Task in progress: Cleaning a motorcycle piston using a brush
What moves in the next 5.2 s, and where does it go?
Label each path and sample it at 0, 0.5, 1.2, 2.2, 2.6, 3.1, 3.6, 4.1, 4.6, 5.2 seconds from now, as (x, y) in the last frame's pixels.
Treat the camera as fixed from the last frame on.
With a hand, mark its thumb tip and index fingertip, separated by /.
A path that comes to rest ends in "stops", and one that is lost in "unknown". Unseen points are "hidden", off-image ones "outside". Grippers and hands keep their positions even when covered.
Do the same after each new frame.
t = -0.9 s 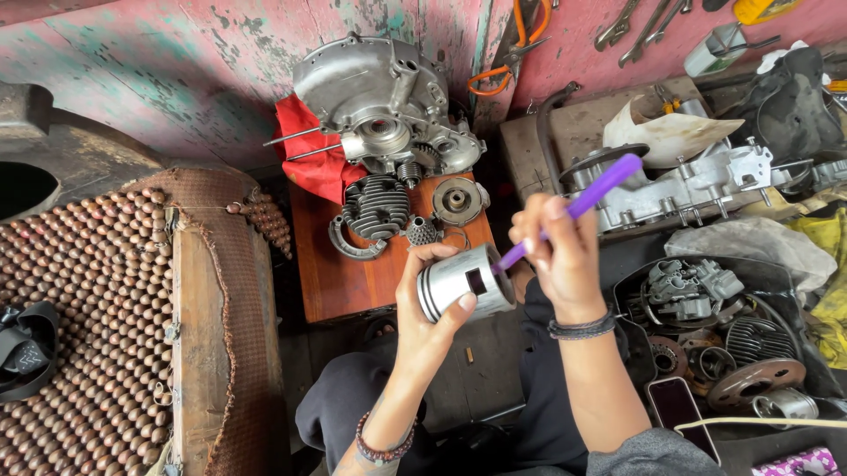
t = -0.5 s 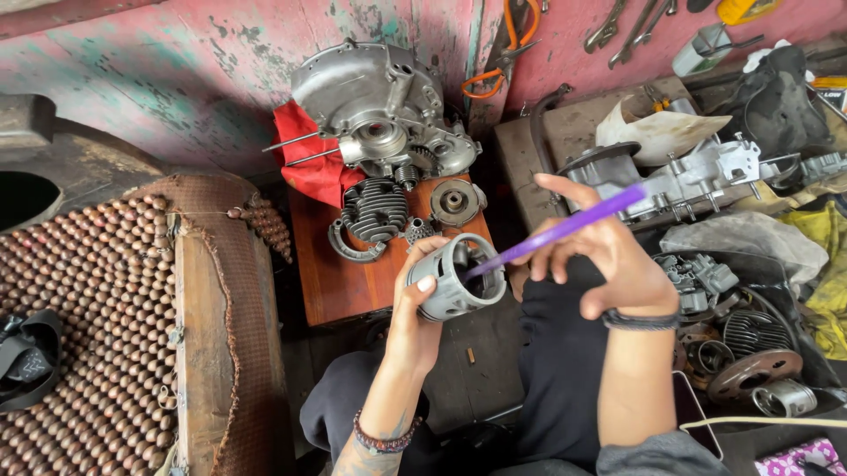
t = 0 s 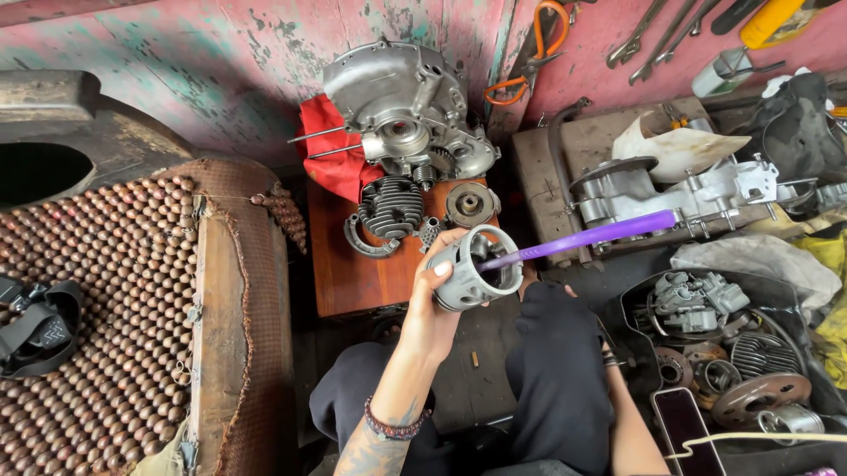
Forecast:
silver metal piston: (475, 268) (470, 261) (474, 255) (467, 260) (472, 262) (463, 263) (462, 267) (471, 255) (466, 251) (475, 251)
purple toothbrush: (569, 243) (561, 232) (558, 226) (552, 228) (558, 231) (545, 227) (550, 215) (568, 199) (588, 214) (576, 213)
left hand: (449, 261)/(476, 236) (444, 254)/(470, 231) (447, 250)/(469, 229) (441, 257)/(462, 234) (447, 256)/(468, 235) (435, 258)/(455, 239) (437, 261)/(452, 244) (457, 252)/(459, 235) (430, 241)/(470, 218) (453, 282)/(475, 232)
right hand: (575, 277)/(554, 275) (571, 273)/(551, 270) (583, 321)/(562, 314) (574, 277)/(556, 271) (568, 275)/(551, 270) (565, 262)/(552, 200) (596, 193)/(549, 208) (626, 174)/(586, 186) (650, 178)/(616, 184) (615, 187)/(598, 187)

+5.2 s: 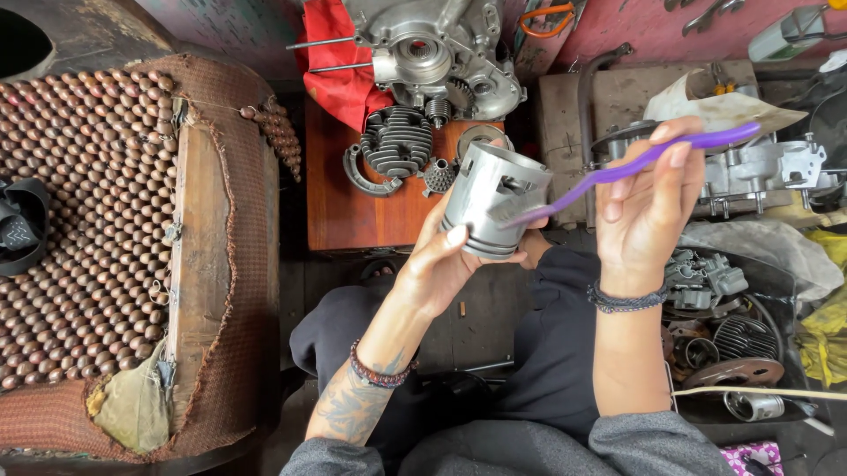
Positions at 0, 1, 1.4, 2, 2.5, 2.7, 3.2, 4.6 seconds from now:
silver metal piston: (495, 201) (493, 252) (499, 252) (490, 240) (493, 240) (493, 241) stops
purple toothbrush: (622, 171) (649, 185) (636, 190) (650, 205) (655, 199) (648, 195) (614, 196) (626, 199)
left hand: (466, 234)/(497, 178) (467, 246)/(496, 173) (474, 247)/(509, 197) (463, 230)/(498, 193) (466, 230)/(497, 196) (468, 233)/(500, 194) (469, 236)/(504, 189) (474, 240)/(504, 203)
right hand: (680, 144)/(656, 142) (733, 150)/(679, 157) (704, 165)/(658, 170) (709, 201)/(667, 189) (722, 186)/(672, 186) (708, 173)/(664, 179) (644, 172)/(617, 186) (639, 208)/(611, 197)

